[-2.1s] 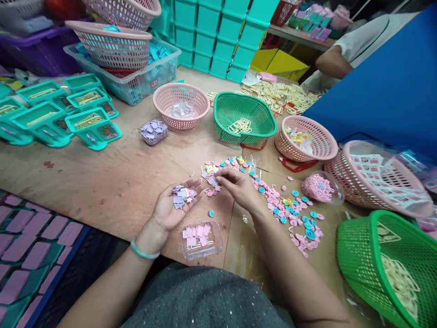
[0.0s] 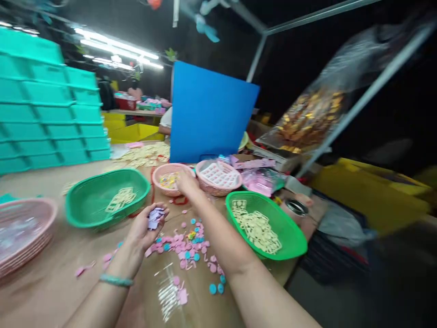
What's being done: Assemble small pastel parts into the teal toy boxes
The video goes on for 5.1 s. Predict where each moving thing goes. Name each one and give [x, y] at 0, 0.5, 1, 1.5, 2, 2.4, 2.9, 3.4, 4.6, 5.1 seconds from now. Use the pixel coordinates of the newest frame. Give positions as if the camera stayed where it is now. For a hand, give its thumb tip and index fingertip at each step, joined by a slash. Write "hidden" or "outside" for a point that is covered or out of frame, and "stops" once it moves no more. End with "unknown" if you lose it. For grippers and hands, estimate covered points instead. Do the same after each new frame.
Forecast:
clear rectangular plastic tray: hidden hidden [246, 199] outside outside outside outside stops
handful of lavender square parts: [156, 218] [193, 220] [162, 235] outside outside outside outside stops
left hand: [159, 207]/[162, 203] [202, 207]/[206, 205] [159, 220]/[174, 212] outside unknown
right hand: [176, 177]/[175, 173] [274, 178]/[275, 174] [236, 197]/[233, 195] outside outside [81, 288]/[70, 296] outside [128, 241]/[118, 247] [125, 258]/[119, 263] [149, 218]/[151, 220]

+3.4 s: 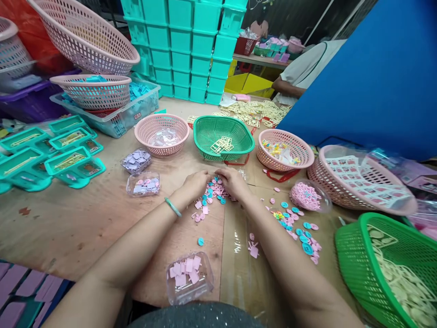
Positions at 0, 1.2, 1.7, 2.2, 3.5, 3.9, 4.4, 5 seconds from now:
handful of pink and blue discs: hidden hidden hidden hidden hidden [210, 189] [206, 200] [165, 185]
left hand: [206, 182]/[214, 182] [205, 170]/[205, 173] [221, 167]/[218, 168] [232, 182]/[233, 182] [218, 188]/[223, 191] [221, 179]/[220, 183] [216, 188]/[216, 193] [153, 171]/[165, 170]
right hand: [219, 175]/[211, 174] [214, 185]/[210, 185] [244, 167]/[243, 170] [247, 174]/[247, 173] [237, 187]/[239, 190] [233, 221]/[236, 223] [219, 202]/[219, 200] [173, 172]/[176, 174]

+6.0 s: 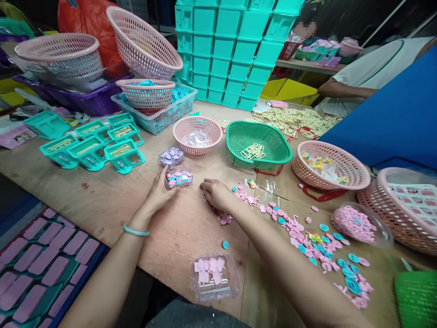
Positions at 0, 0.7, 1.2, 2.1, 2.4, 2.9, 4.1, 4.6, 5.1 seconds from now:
clear rectangular plastic tray: [179, 178] [196, 176] [200, 171] stops
handful of pink and blue discs: [179, 179] [196, 176] [201, 172] [201, 172] [201, 172] [201, 172] [201, 172] hidden hidden
handful of pink and blue discs: hidden hidden hidden hidden [233, 197] hidden [216, 197] [196, 169] [200, 173]
left hand: [179, 188]/[170, 166] [198, 185]/[189, 166] [236, 189]/[242, 190] [235, 203]/[239, 201] [237, 199]/[238, 198] [227, 195]/[228, 193] [216, 186]/[227, 188] [180, 153]/[194, 155] [224, 207]/[227, 205]
right hand: [207, 188]/[201, 190] [226, 189]/[219, 186] [242, 187]/[237, 188] [265, 205]/[261, 200] [259, 205]/[250, 201] [262, 197]/[260, 202] [239, 206]/[240, 204] [209, 154]/[209, 161] [233, 205]/[230, 203]

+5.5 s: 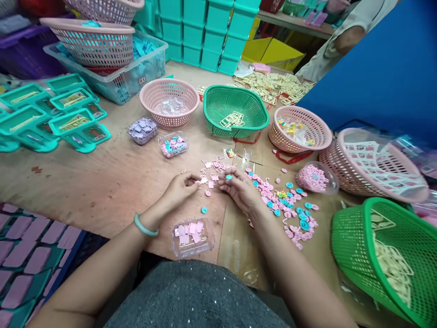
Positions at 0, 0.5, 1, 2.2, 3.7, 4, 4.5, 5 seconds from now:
handful of pink and blue discs: hidden [192, 184] [180, 192] [186, 185] [220, 180] [215, 183] [207, 186] [202, 192]
left hand: [200, 186]/[202, 183] [193, 183]/[198, 180] [183, 182]/[188, 182] [187, 179]/[195, 169] [224, 164]/[237, 168] [220, 170]/[230, 167] [209, 175]/[217, 171] [211, 181]/[213, 178]
right hand: [223, 181]/[225, 175] [210, 191]/[208, 192] [208, 210]/[198, 207] [205, 196]/[201, 190] [273, 171]/[265, 163] [273, 167]/[266, 165] [218, 183]/[209, 182] [216, 182]/[209, 182]

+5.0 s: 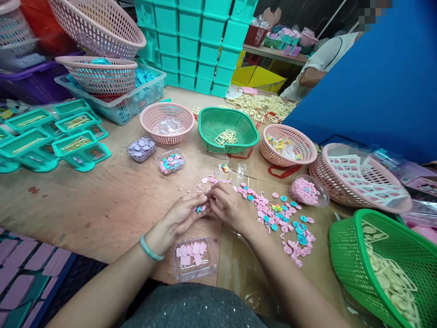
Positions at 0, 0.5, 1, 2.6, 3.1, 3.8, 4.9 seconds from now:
clear tray of pink square parts: [195, 258] [195, 258] [195, 258] [195, 258] [195, 258] [195, 258] [170, 242]
round clear tub of pink hooks: [308, 191] [308, 191] [308, 191] [308, 191] [308, 191] [308, 191] [216, 228]
handful of pink and blue discs: [200, 209] [193, 197] [194, 199] [175, 158] [172, 161] stops
left hand: [208, 198]/[210, 194] [209, 196]/[206, 198] [207, 200]/[208, 197] [173, 147]/[175, 144] [245, 162]/[238, 161] [259, 144]/[256, 144] [162, 238]/[156, 241]
right hand: [213, 199]/[206, 199] [210, 197]/[203, 196] [208, 199]/[202, 201] [216, 166]/[209, 161] [228, 170]/[225, 167] [241, 166]/[240, 165] [210, 245]/[208, 206]

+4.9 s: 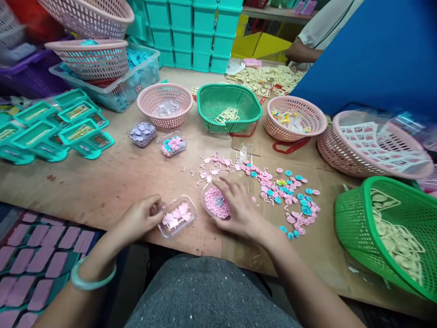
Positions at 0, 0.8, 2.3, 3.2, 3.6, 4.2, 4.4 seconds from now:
clear tray of pink square parts: [176, 216] [147, 184] stops
round clear tub of pink hooks: [218, 200] [201, 212] stops
left hand: [168, 212]/[163, 215] [197, 184]/[197, 183] [191, 191]/[195, 189] [208, 184]/[210, 182] [208, 185]/[210, 184] [132, 164]/[140, 163] [142, 170]/[144, 166]
right hand: [213, 217]/[209, 181] [212, 178]/[208, 180] [205, 201]/[196, 200] [222, 182]/[218, 180] [210, 162]/[205, 159] [155, 173]/[159, 170] [176, 165]/[174, 165]

